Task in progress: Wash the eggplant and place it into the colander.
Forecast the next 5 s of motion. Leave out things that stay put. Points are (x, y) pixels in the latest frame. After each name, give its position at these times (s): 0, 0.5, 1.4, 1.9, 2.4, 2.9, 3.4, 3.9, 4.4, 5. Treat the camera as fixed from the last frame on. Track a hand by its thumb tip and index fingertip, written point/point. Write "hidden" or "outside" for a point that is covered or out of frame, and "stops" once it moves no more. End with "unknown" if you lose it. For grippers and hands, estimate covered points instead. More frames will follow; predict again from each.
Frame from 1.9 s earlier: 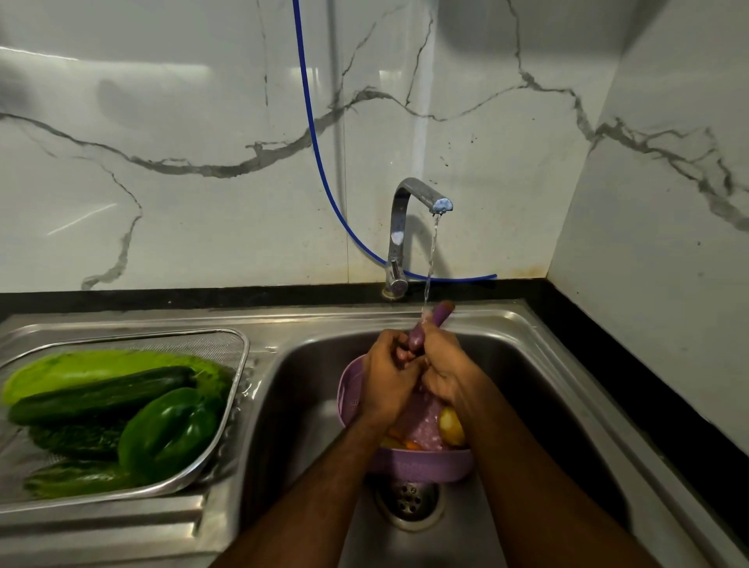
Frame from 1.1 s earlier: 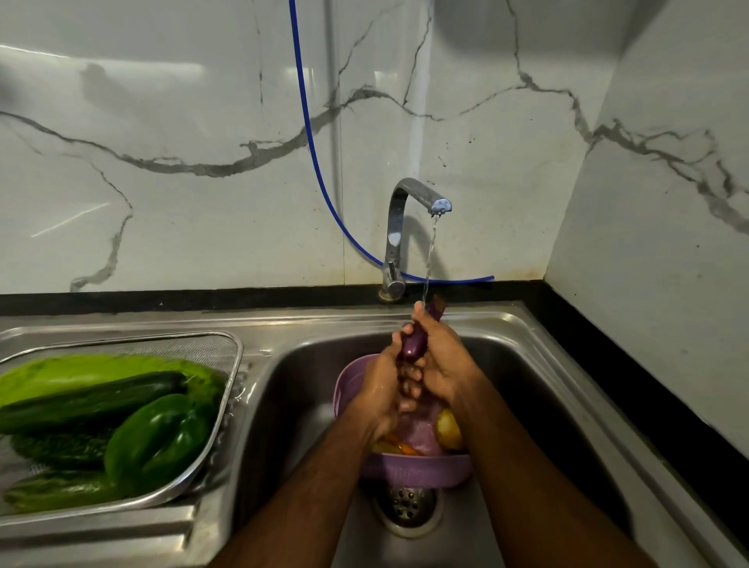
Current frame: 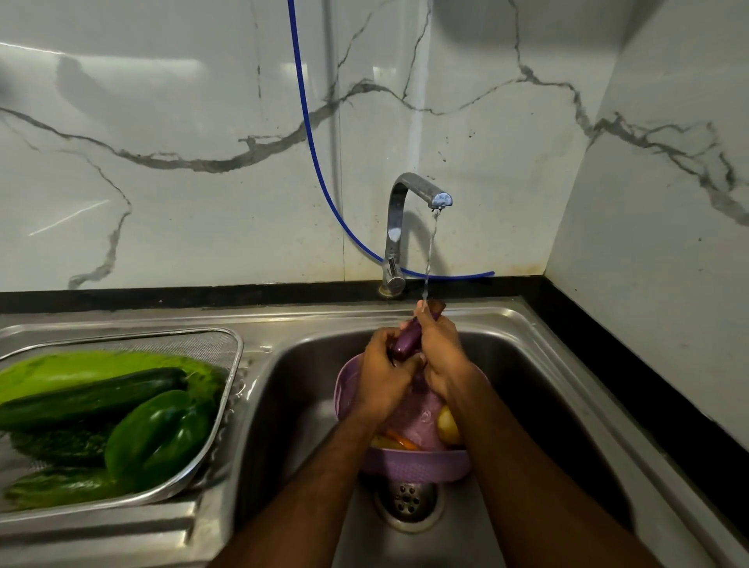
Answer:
purple eggplant: (415, 333) (417, 318) (411, 324) (421, 335) (428, 328) (413, 338) (412, 350) (412, 341) (416, 339) (427, 333)
left hand: (421, 356)/(411, 334) (395, 322)/(422, 358) (389, 331)/(403, 361) (418, 344)/(428, 361) (412, 339)/(420, 339) (408, 361)/(405, 351) (407, 347)/(416, 361) (402, 336)/(421, 356) (406, 334)/(424, 352) (403, 352)/(409, 343)
right hand: (420, 302)/(409, 313) (400, 330)/(398, 324) (413, 309)/(402, 317) (434, 307)/(407, 329) (450, 305)/(419, 332) (419, 316)/(409, 320) (423, 306)/(409, 312) (424, 306)/(404, 318) (430, 304)/(407, 319) (425, 314)/(425, 322)

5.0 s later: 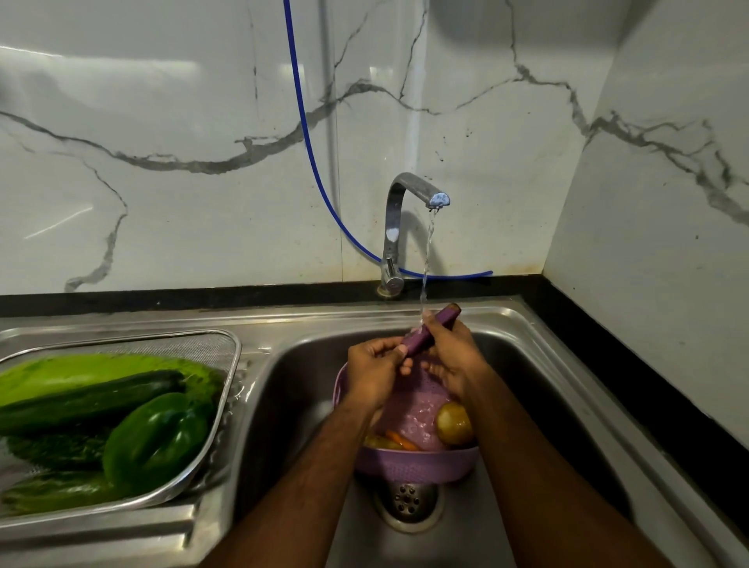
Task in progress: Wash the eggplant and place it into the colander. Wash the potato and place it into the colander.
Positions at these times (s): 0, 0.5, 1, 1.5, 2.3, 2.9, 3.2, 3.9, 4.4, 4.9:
purple eggplant: (426, 333) (402, 336) (414, 339) (413, 345) (365, 347) (276, 324) (126, 334) (44, 460) stops
yellow potato: (454, 424) (454, 424) (454, 424) (454, 424) (454, 424) (454, 424) (454, 424) (454, 424) (454, 424) (433, 399)
left hand: (402, 352)/(408, 343) (398, 354)/(378, 319) (404, 346)/(410, 353) (403, 346)/(419, 361) (378, 348)/(353, 324) (213, 312)/(197, 323) (1, 388)/outside outside (310, 327)/(328, 321) (382, 381)/(388, 387)
right hand: (424, 313)/(424, 322) (406, 349)/(410, 325) (423, 309)/(411, 314) (423, 303)/(408, 314) (377, 374)/(364, 359) (273, 339)/(270, 321) (106, 349)/(110, 328) outside/(42, 418) (354, 331)/(354, 339) (440, 423)/(432, 406)

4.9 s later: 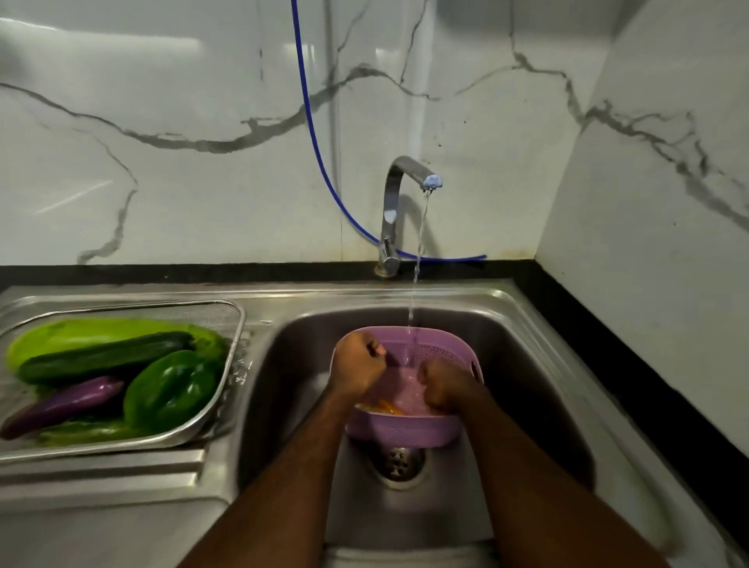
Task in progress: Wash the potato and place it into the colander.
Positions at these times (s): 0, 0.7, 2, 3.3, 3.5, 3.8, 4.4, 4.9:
yellow potato: (422, 372) (400, 341) (404, 326) (401, 317) (402, 318) stops
left hand: (376, 353)/(382, 358) (397, 350)/(401, 342) (392, 319)/(408, 333) (404, 318)/(387, 314) (401, 319)/(398, 318) (409, 334)/(402, 307) (409, 323)/(400, 305) (406, 321)/(406, 305)
right hand: (429, 394)/(423, 379) (393, 325)/(390, 338) (403, 317)/(395, 312) (417, 300)/(408, 305) (418, 301)/(409, 311) (424, 296)/(411, 302) (416, 298)/(402, 303) (408, 302)/(400, 306)

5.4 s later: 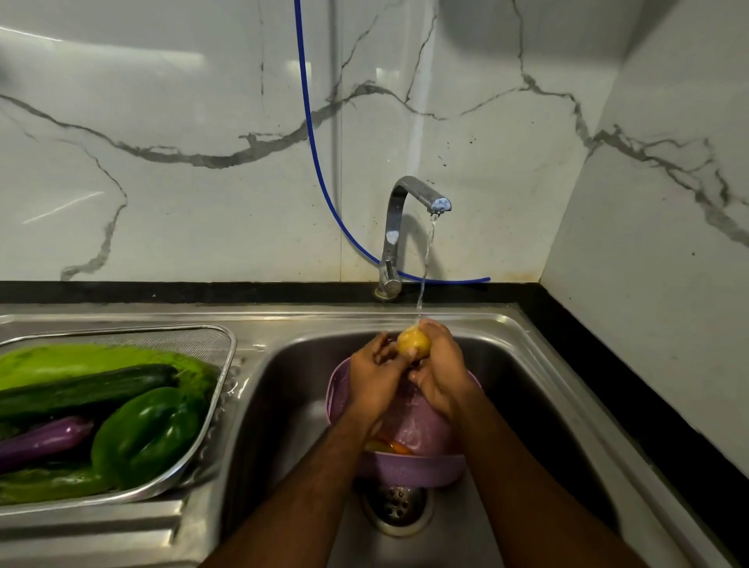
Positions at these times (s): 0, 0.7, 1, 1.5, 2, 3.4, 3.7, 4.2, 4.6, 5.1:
left hand: (415, 350)/(402, 336) (410, 352)/(411, 338) (409, 350)/(409, 335) (416, 352)/(391, 329) (408, 356)/(398, 326) (400, 346)/(409, 343) (398, 345)/(405, 342) (397, 340)/(408, 339) (406, 345)/(402, 344) (412, 353)/(409, 336)
right hand: (419, 324)/(414, 321) (418, 322)/(407, 318) (415, 326)/(405, 319) (429, 322)/(416, 326) (427, 321)/(413, 326) (414, 330)/(409, 317) (407, 337)/(407, 319) (406, 318)/(404, 329) (415, 325)/(397, 340) (417, 320)/(426, 334)

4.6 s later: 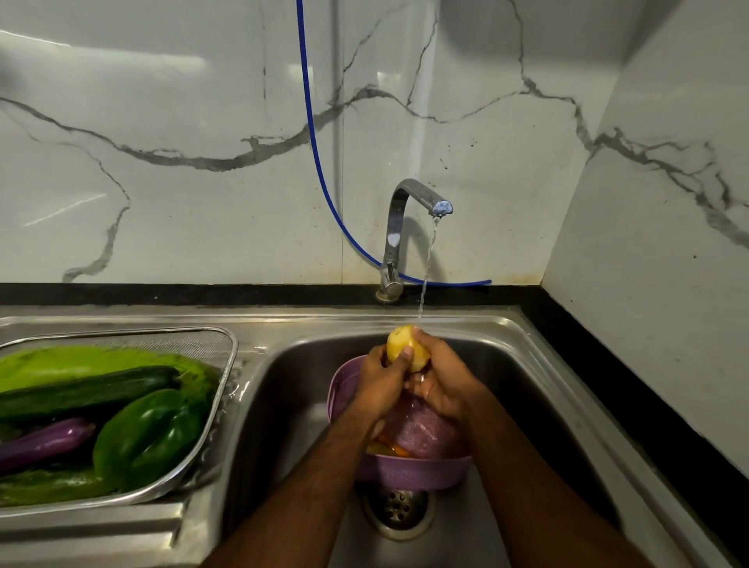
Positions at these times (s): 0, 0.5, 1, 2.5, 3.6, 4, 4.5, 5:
left hand: (407, 348)/(403, 347) (413, 355)/(411, 338) (411, 355)/(406, 336) (391, 345)/(403, 342) (417, 352)/(402, 342) (399, 342)/(410, 363) (421, 367)/(413, 339) (420, 368)/(399, 331)
right hand: (416, 328)/(398, 342) (418, 323)/(427, 336) (424, 328)/(414, 340) (409, 337)/(400, 349) (418, 334)/(404, 344) (411, 328)/(402, 337) (415, 337)/(414, 337) (419, 330)/(409, 335)

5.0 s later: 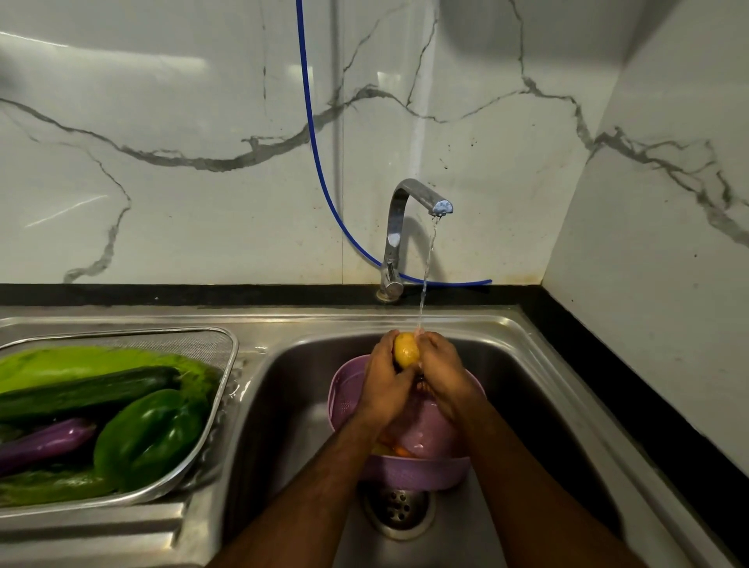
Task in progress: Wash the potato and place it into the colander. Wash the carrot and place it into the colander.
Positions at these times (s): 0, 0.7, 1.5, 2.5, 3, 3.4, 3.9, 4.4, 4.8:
yellow potato: (407, 350) (406, 349) (417, 353) (385, 353) (261, 316) (59, 432) (45, 456) (38, 460) (38, 460)
left hand: (421, 368)/(399, 331) (404, 367)/(401, 341) (397, 359)/(393, 329) (347, 345)/(352, 347) (164, 331)/(161, 340) outside outside (320, 329)/(323, 334) (377, 384)/(380, 390)
right hand: (419, 330)/(409, 335) (389, 360)/(407, 326) (404, 370)/(411, 345) (374, 360)/(383, 338) (235, 318)/(258, 284) outside/(13, 397) outside/(24, 403) (371, 353)/(355, 351) (403, 433)/(400, 425)

